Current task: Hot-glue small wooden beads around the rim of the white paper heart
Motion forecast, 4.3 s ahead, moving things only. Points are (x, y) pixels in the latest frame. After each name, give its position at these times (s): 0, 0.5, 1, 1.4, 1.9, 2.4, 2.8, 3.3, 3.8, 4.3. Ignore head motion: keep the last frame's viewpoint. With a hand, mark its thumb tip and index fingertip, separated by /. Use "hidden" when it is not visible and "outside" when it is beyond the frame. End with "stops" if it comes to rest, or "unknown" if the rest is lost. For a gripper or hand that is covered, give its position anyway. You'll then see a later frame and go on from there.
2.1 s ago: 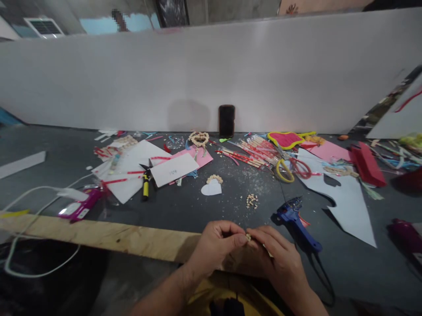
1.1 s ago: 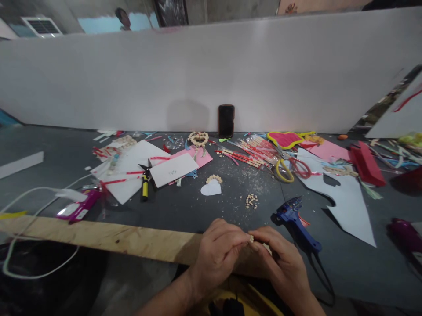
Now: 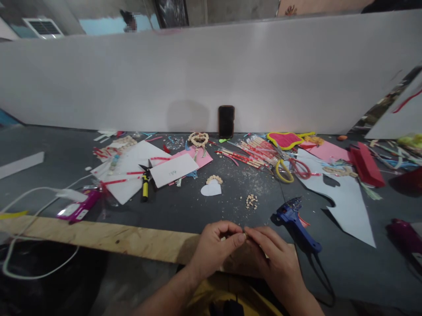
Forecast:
small glued cluster of wooden beads: (249, 237) (248, 238) (248, 235) (247, 233) (247, 224) (246, 215) (246, 209) (246, 209) (246, 209) hidden
left hand: (246, 235)/(245, 237) (248, 235)/(246, 239) (249, 235)/(246, 240) (238, 225)/(242, 227) (234, 227)/(235, 226) (228, 212)/(233, 212) (227, 209)/(233, 205) (221, 197)/(222, 204) (225, 197)/(223, 206) (216, 213)/(220, 207)
right hand: (252, 239)/(243, 231) (253, 242)/(246, 235) (251, 242)/(243, 237) (251, 236)/(247, 231) (250, 239)/(242, 224) (309, 232)/(307, 219) (304, 231)/(301, 219) (300, 230)/(303, 216) (276, 233)/(271, 220) (234, 210)/(228, 210)

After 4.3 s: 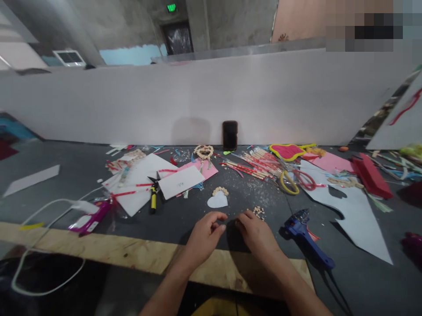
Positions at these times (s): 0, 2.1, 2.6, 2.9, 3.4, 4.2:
blue hot glue gun: (303, 233) (303, 233) (303, 233) (303, 233) (303, 233) (324, 226)
small glued cluster of wooden beads: hidden (228, 228) (223, 227) (214, 226) (227, 232) (245, 227)
left hand: (224, 226)/(228, 219) (231, 230)/(231, 225) (222, 229)/(223, 226) (215, 228)/(217, 224) (228, 235)/(231, 231) (239, 222)/(247, 219)
right hand: (241, 222)/(235, 223) (323, 266)/(314, 248) (249, 251)/(248, 234) (237, 243)/(232, 228) (271, 253)/(274, 265) (319, 237)/(309, 230)

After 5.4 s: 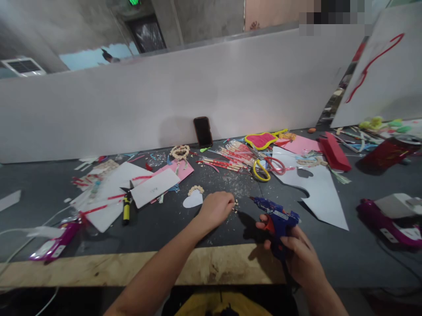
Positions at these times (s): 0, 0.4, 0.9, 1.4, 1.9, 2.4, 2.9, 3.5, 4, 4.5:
blue hot glue gun: (278, 219) (271, 218) (265, 219) (250, 231) (239, 233) (237, 233) (238, 234) (239, 235) (241, 237) (249, 237)
left hand: (233, 202)/(233, 205) (220, 219)/(220, 222) (211, 224)/(213, 221) (208, 221)/(210, 218) (206, 222)/(205, 221) stops
right hand: (280, 234)/(271, 216) (272, 240)/(273, 206) (264, 240)/(267, 207) (253, 239)/(251, 215) (244, 241)/(243, 215) (240, 241)/(241, 214) (241, 242)/(241, 215) (242, 245)/(242, 216) (244, 250)/(241, 220) (254, 250)/(250, 221)

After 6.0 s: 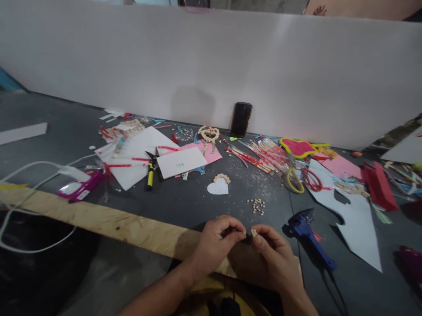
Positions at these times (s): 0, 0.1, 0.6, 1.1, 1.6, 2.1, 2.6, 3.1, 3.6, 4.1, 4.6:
small glued cluster of wooden beads: (253, 233) (253, 235) (257, 238) (254, 241) (255, 244) (255, 244) (253, 245) (254, 246) (253, 248) (251, 238) (250, 231)
left hand: (243, 232)/(245, 234) (245, 233)/(247, 236) (247, 236)/(249, 239) (246, 237)/(252, 243) (249, 239)/(255, 248) (253, 240)/(247, 235) (254, 244)/(246, 234) (252, 244)/(245, 234) (252, 246)/(244, 238) (237, 237)/(243, 233) (233, 229)/(239, 225)
right hand: (253, 236)/(250, 232) (253, 238)/(250, 234) (256, 240)/(255, 236) (255, 244)/(252, 242) (256, 246)/(252, 243) (258, 247)/(253, 242) (257, 249)/(254, 239) (258, 251)/(254, 246) (256, 251)/(253, 249) (256, 237)/(251, 233) (254, 234)/(250, 228)

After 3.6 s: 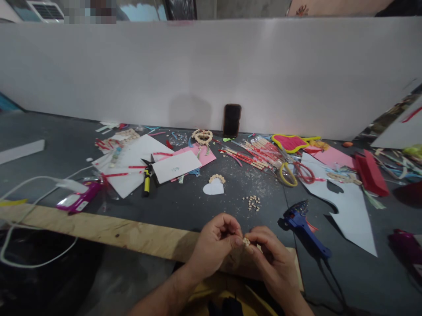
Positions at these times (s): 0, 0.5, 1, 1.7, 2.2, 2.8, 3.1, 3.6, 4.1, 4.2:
blue hot glue gun: (302, 225) (302, 225) (302, 225) (302, 225) (301, 226) (319, 224) (302, 233) (283, 236) stops
small glued cluster of wooden beads: (247, 241) (246, 233) (246, 227) stops
small wooden bead: hidden hidden hidden hidden hidden hidden (249, 201) (243, 212) stops
left hand: (244, 239)/(237, 232) (232, 233)/(238, 229) (229, 226)/(234, 222) (252, 200)/(254, 202) (249, 199)/(253, 203) (251, 199)/(253, 202) (248, 199)/(249, 201) (245, 209)/(243, 210) (244, 214)/(241, 210) (244, 214)/(241, 210)
right hand: (249, 244)/(245, 242) (251, 232)/(246, 228) (250, 229)/(247, 224) (298, 241)/(295, 226) (301, 234)/(305, 221) (320, 235)/(310, 224) (298, 241)/(287, 232) (284, 246)/(279, 225) (279, 245)/(276, 223) (279, 246)/(275, 225)

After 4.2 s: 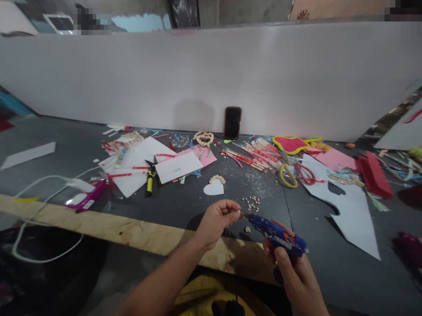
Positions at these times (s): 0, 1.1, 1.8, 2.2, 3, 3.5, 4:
blue hot glue gun: (278, 234) (279, 238) (307, 223) (295, 227) stops
small glued cluster of wooden beads: (247, 229) (247, 229) (247, 229) (247, 229) (248, 235) (248, 240) (249, 242)
small wooden bead: (240, 213) (240, 214) (237, 219) (236, 224) (242, 235) hidden hidden
left hand: (242, 213)/(239, 209) (243, 213)/(238, 212) (238, 216)/(234, 215) (237, 221)/(233, 220) (240, 234)/(242, 236) (245, 241)/(245, 243) (246, 239)/(242, 239)
right hand: (277, 246)/(273, 225) (277, 249)/(275, 226) (300, 227)/(314, 211) (269, 233)/(255, 222) (248, 237)/(245, 234) (249, 243)/(245, 242) (252, 244)/(249, 243)

